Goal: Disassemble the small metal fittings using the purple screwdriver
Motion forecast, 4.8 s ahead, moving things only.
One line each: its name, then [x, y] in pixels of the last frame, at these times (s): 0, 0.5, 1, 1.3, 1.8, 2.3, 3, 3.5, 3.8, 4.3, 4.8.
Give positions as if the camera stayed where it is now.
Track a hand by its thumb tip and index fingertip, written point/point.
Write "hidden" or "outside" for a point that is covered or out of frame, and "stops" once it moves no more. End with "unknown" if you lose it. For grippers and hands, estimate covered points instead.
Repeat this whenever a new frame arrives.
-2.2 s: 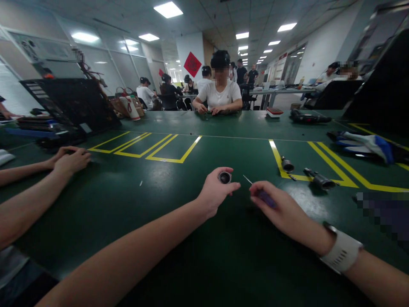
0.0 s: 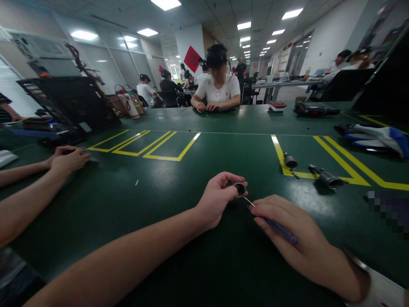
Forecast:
purple screwdriver: [272, 223] [276, 223] [273, 223] [284, 221] [280, 220] [299, 199] [288, 191] [289, 219] [278, 220] [275, 227] [271, 227]
tiny metal gear: [255, 214] [255, 214] [255, 214] [255, 214] [255, 214] [255, 214] [257, 212] [243, 187] hidden hidden hidden
right hand: [261, 223]/[245, 215] [264, 223]/[250, 215] [262, 223]/[249, 214] [267, 221]/[256, 213] [264, 218]/[253, 211] [282, 196]/[279, 211] [273, 187]/[273, 202] [273, 215]/[263, 211] [264, 217]/[252, 209] [263, 223]/[249, 215] [261, 226]/[247, 218]

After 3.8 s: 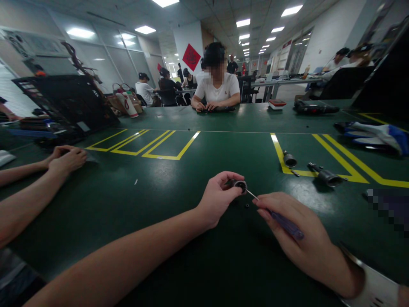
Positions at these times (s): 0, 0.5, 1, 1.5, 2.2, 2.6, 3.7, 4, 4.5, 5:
purple screwdriver: [278, 217] [274, 224] [271, 225] [288, 195] [283, 196] [281, 210] [276, 219] [277, 218] [277, 217] [290, 233]
tiny metal gear: [247, 206] [247, 206] [247, 206] [247, 206] [243, 201] [243, 184] hidden hidden hidden hidden
left hand: [244, 190]/[243, 180] [242, 187]/[244, 181] [243, 187]/[245, 181] [240, 187]/[235, 170] [242, 186]/[238, 173] [242, 188]/[243, 176] [242, 186]/[245, 177] [241, 185]/[245, 177] [241, 186]/[246, 178] [241, 186]/[244, 180]
right hand: [264, 215]/[252, 207] [262, 221]/[249, 213] [261, 224]/[247, 216] [273, 190]/[270, 203] [268, 192]/[264, 198] [265, 209]/[256, 198] [262, 217]/[253, 205] [264, 216]/[254, 206] [264, 215]/[254, 204] [270, 225]/[254, 213]

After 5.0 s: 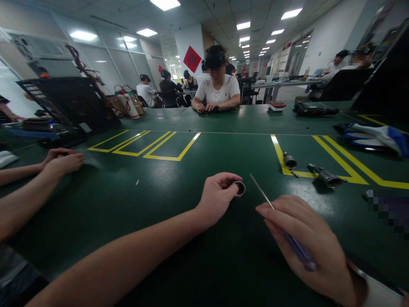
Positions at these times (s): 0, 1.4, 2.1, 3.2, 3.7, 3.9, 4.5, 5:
purple screwdriver: [289, 233] hidden hidden [271, 184] [289, 182] [287, 184] [284, 188] [292, 190]
cylindrical metal fitting with shaft: [238, 188] [318, 150] [292, 132] stops
cylindrical metal fitting with shaft: [290, 160] [290, 160] [282, 159] [246, 200] [239, 182] stops
left hand: [241, 186]/[244, 181] [257, 200]/[253, 180] [257, 201]/[256, 183] [255, 205]/[259, 194] [241, 184]/[241, 175] [241, 184]/[241, 174] [238, 180]/[238, 169] [240, 183]/[242, 171]
right hand: [270, 224]/[254, 213] [318, 148]/[323, 144] [276, 159]/[278, 154] [265, 180]/[263, 178] [276, 175]/[280, 191] [273, 177]/[278, 193] [267, 183]/[279, 199] [279, 189]/[271, 189]

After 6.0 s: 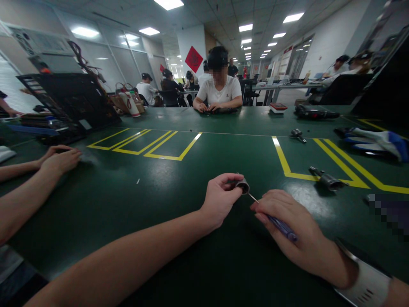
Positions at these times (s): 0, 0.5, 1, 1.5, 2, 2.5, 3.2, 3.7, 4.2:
purple screwdriver: [275, 221] [277, 225] [284, 221] [296, 190] [291, 187] [284, 213] [272, 228] [291, 193] [288, 190]
right hand: [262, 217]/[252, 216] [263, 222]/[256, 223] [270, 216]/[260, 217] [280, 184]/[283, 201] [285, 173]/[286, 187] [268, 210]/[259, 209] [260, 222]/[256, 226] [275, 186]/[276, 201] [273, 183]/[275, 197]

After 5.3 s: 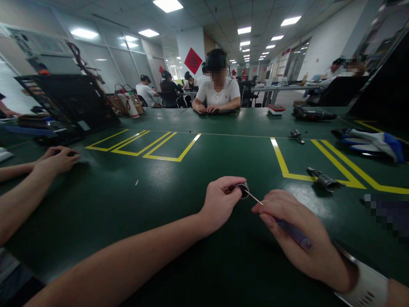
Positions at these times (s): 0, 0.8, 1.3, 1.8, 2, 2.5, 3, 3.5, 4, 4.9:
purple screwdriver: [282, 223] [262, 205] [318, 144] hidden hidden hidden hidden hidden hidden [278, 178]
cylindrical metal fitting with shaft: [242, 189] [247, 199] [307, 151] [321, 158] [317, 160] [311, 161] stops
cylindrical metal fitting with shaft: [326, 182] [326, 182] [326, 182] [326, 182] [326, 182] [326, 182] [316, 176] [311, 174] [298, 174] [266, 189]
left hand: [242, 189]/[248, 181] [256, 206]/[252, 179] [260, 200]/[252, 178] [257, 200]/[251, 178] [257, 201]/[252, 178] [259, 205]/[254, 181] [260, 205]/[256, 182] [261, 207]/[257, 184] [261, 207]/[257, 185] [266, 218]/[270, 201]
right hand: [265, 218]/[254, 216] [260, 210]/[249, 205] [296, 156]/[305, 142] [322, 150]/[327, 147] [323, 155]/[328, 152] [320, 164]/[322, 162] [309, 171]/[310, 169] [308, 171]/[308, 169] [292, 172]/[292, 170] [272, 183]/[272, 181]

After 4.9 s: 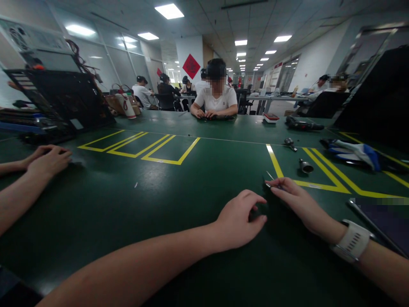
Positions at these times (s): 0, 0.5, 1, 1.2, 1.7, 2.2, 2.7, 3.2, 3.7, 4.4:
purple screwdriver: [276, 182] [263, 190] [258, 188] [261, 188] [272, 187] [289, 189] [292, 191] [292, 190] [278, 208] [272, 217]
cylindrical metal fitting with shaft: [273, 189] [266, 216] [256, 206] [244, 190] [238, 184] [239, 186] [240, 187] [239, 188] [241, 189] [239, 192]
tiny metal gear: hidden hidden hidden hidden hidden [264, 210] [264, 211] [259, 202] [244, 191] hidden
left hand: [267, 219]/[270, 203] [271, 234]/[269, 210] [263, 217]/[264, 201] [249, 194]/[246, 183] [244, 188]/[240, 177] [244, 190]/[243, 179] [245, 189]/[243, 179] [243, 193]/[242, 178] [245, 194]/[244, 180] [242, 192]/[243, 183]
right hand: [271, 186]/[271, 185] [259, 193]/[257, 193] [259, 191]/[255, 193] [255, 198]/[252, 200] [263, 197]/[261, 178] [296, 174]/[283, 188] [278, 183]/[282, 197] [285, 176]/[288, 189] [265, 207]/[260, 213] [261, 216]/[256, 220]

